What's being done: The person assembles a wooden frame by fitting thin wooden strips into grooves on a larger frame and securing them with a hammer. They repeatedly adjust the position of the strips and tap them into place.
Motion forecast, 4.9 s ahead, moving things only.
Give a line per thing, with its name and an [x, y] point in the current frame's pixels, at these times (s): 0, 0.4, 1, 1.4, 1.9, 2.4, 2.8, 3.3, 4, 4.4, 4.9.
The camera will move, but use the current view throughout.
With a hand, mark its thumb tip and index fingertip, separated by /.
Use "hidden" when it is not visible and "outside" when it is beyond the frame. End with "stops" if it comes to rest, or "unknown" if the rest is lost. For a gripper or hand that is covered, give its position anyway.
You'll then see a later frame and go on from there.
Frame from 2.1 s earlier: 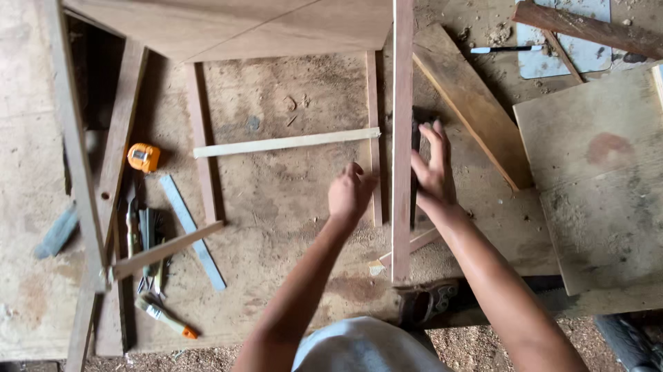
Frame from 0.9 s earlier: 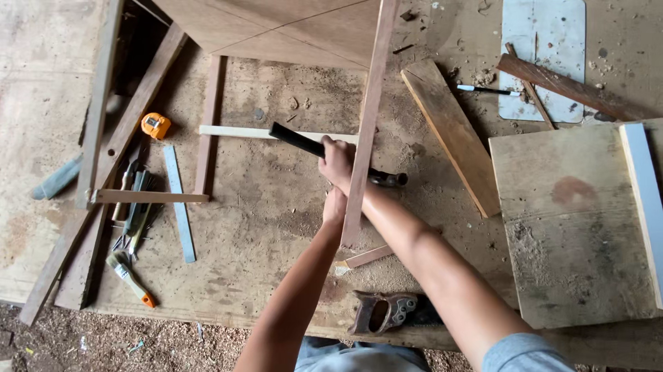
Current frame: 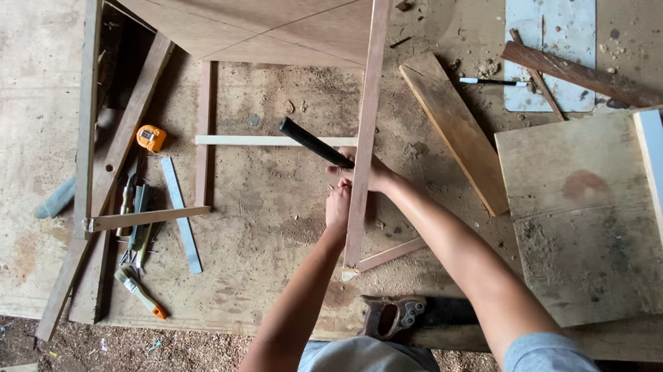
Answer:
claw hammer with black handle: [334, 156] [346, 136] [350, 128] [338, 148] [353, 98] [367, 98] [346, 127] [353, 115] [332, 134] [332, 134] [334, 139]
wooden frame with plywood panel and legs: [280, 59] [278, 50] [273, 57] [282, 56] [268, 45] [263, 42] [259, 53] [266, 59] [264, 57] [270, 56] [267, 52]
left hand: [344, 186]/[351, 193] [350, 189]/[348, 185] [343, 197]/[344, 194] [347, 195]/[346, 190] [352, 189]/[349, 192] [356, 186]/[345, 186] [367, 171]/[346, 187] [366, 168]/[350, 190] [363, 185]/[350, 186] [362, 182]/[353, 184] [362, 192]/[348, 197]
right hand: [328, 168]/[336, 167] [337, 147]/[348, 153] [345, 138]/[347, 141] [329, 151]/[337, 151] [354, 113]/[357, 125] [364, 111]/[372, 117] [348, 136]/[354, 137] [352, 126]/[358, 131] [335, 139]/[344, 148] [335, 140]/[346, 150] [335, 145]/[344, 153]

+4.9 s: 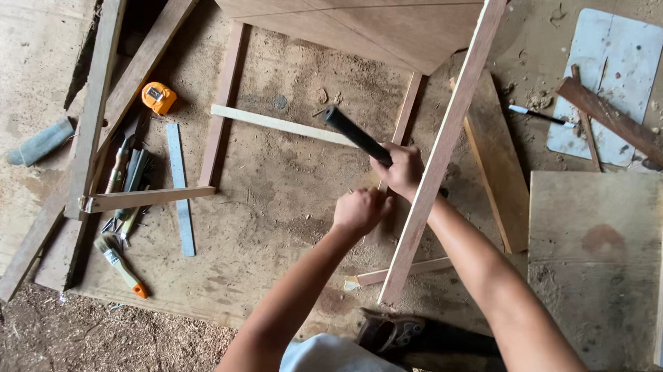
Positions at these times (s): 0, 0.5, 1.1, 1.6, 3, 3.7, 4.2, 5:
claw hammer with black handle: [379, 154] [388, 159] [409, 144] [460, 154] [479, 137] stops
wooden frame with plywood panel and legs: [326, 43] [330, 35] [330, 35] [320, 41] [322, 0] [327, 11] [334, 9] [320, 15]
thin pale wooden strip: [298, 129] [298, 129] [298, 129] [303, 139] [303, 110] [303, 110] [303, 110] [311, 143]
left hand: [385, 205]/[368, 207] [377, 107]/[371, 132] [384, 140]/[377, 133] [378, 163]/[375, 145] [401, 74]/[401, 77] [408, 93]/[403, 99] [412, 101]/[406, 101] [403, 97]/[395, 97]
right hand: [370, 155]/[378, 165] [380, 153]/[384, 159] [407, 142]/[412, 149] [449, 155]/[469, 158] [409, 64]/[416, 62] [393, 127]/[404, 130] [370, 166]/[390, 179] [387, 170]/[395, 184]

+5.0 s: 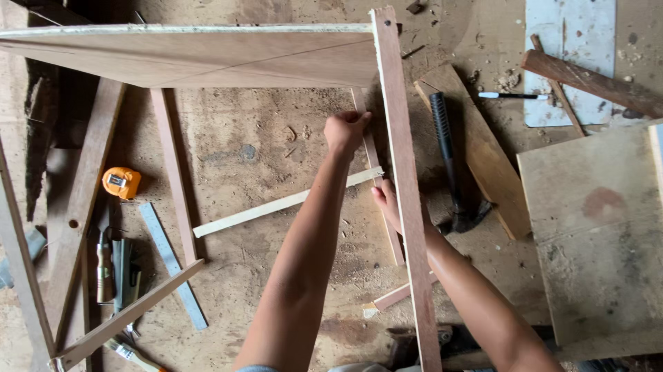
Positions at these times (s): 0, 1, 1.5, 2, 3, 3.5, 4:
wooden frame with plywood panel and legs: [257, 81] [266, 61] [261, 70] [250, 73] [234, 85] [215, 91] [214, 96]
thin pale wooden strip: [288, 202] [279, 183] [292, 210] [294, 208] [290, 249] [281, 260] [281, 259]
left hand: [369, 114]/[361, 114] [377, 115]/[370, 112] [369, 117]/[364, 117] [358, 118]/[358, 119] [359, 124]/[345, 129] [353, 117]/[344, 118] [350, 118]/[337, 119]
right hand: [372, 192]/[383, 204] [364, 191]/[369, 195] [390, 192]/[393, 186] [382, 188]/[388, 189] [380, 190]/[402, 188] [384, 176]/[400, 179] [383, 177]/[398, 177]

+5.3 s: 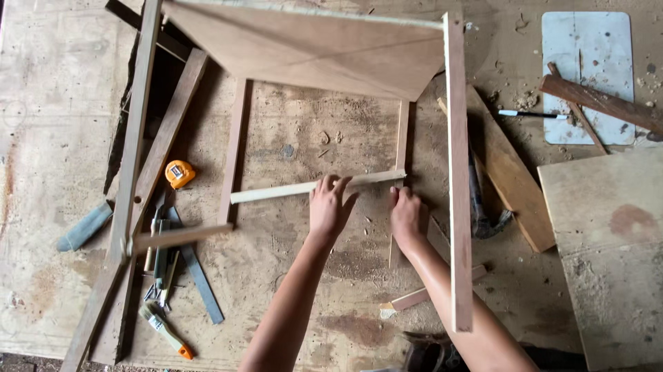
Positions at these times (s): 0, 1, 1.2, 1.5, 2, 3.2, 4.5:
wooden frame with plywood panel and legs: [321, 83] [313, 73] [310, 76] [311, 76] [327, 66] [326, 71] [308, 105]
thin pale wooden strip: [316, 187] [331, 177] [326, 179] [326, 182] [323, 164] [331, 158] [307, 181]
left hand: [357, 192]/[347, 174] [240, 184]/[210, 171] [239, 183]/[210, 174] [235, 181]/[215, 176] [246, 180]/[228, 186] [235, 155]/[223, 145] [276, 223]/[308, 206]
right hand: [403, 186]/[394, 198] [253, 182]/[249, 178] [246, 185]/[244, 177] [245, 184]/[243, 179] [245, 166]/[248, 162] [247, 148]/[250, 147] [340, 248]/[316, 217]

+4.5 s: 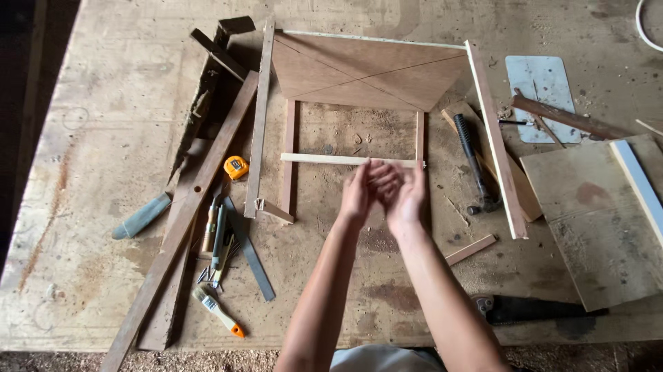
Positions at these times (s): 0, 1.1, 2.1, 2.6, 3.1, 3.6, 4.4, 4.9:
left hand: [363, 161]/[376, 159] [372, 216]/[411, 212] [473, 212]/[468, 206] [457, 213]/[451, 207] [414, 210]/[421, 204] [326, 256]/[347, 253] [258, 283]/[256, 279] [218, 272]/[221, 268]
right hand: [420, 161]/[390, 157] [425, 220]/[371, 211] [466, 241]/[482, 227] [445, 237]/[457, 224] [446, 279]/[457, 244] [403, 252]/[356, 247] [263, 319]/[258, 302] [228, 260]/[229, 258]

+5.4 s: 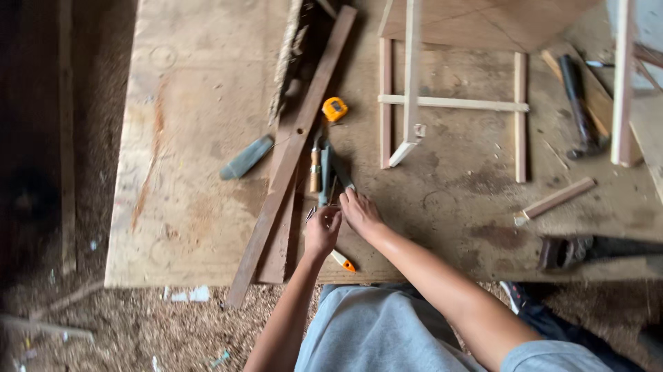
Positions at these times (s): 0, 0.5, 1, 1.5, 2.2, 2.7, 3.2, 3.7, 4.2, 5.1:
claw hammer with black handle: [578, 106] [578, 106] [578, 106] [565, 101] [616, 149] [548, 172] [482, 197] [433, 137] [428, 120] [425, 106]
left hand: [340, 214]/[338, 211] [428, 211]/[432, 203] [503, 172]/[500, 170] [539, 145]/[533, 145] [532, 165]/[528, 161] [504, 167]/[494, 167] [395, 179]/[390, 178] [377, 117]/[378, 109] [363, 94]/[366, 86] [364, 98]/[367, 90]
right hand: [347, 205]/[347, 202] [432, 203]/[435, 200] [514, 170]/[519, 164] [556, 121]/[568, 117] [597, 147]/[590, 140] [550, 162]/[554, 156] [470, 190]/[471, 187] [416, 124]/[419, 134] [411, 111]/[414, 115] [408, 105]/[412, 107]

